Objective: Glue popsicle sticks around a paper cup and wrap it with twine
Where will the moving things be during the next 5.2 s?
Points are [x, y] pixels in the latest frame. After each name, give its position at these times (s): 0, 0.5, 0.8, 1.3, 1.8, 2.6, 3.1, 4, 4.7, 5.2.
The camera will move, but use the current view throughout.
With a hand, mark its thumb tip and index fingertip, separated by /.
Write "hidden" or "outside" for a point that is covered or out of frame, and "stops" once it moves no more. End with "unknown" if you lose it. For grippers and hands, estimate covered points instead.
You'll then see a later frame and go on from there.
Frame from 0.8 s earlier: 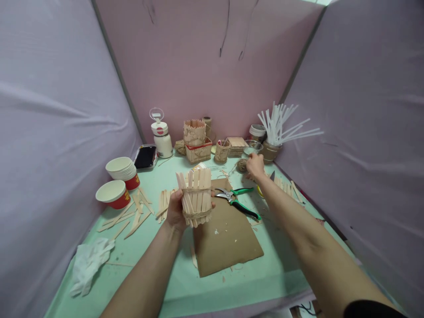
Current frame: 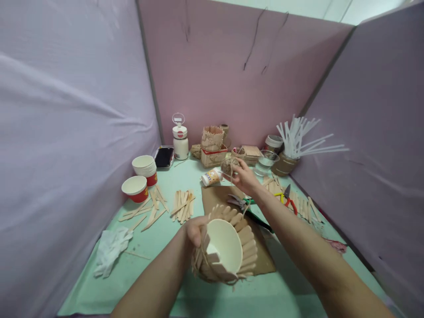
paper cup covered in popsicle sticks: hidden hidden hidden [206, 227] [225, 198] [233, 205] [235, 205] [231, 202] stops
ball of jute twine: [227, 166] [197, 166] stops
right hand: [229, 162]/[231, 159] [203, 130]/[199, 138] [205, 104]/[200, 120] [224, 118]/[218, 129] [245, 188]/[242, 187] [246, 203]/[246, 196] [247, 205]/[245, 204] [248, 203]/[250, 199] [227, 219]/[231, 203] [227, 220]/[233, 207]

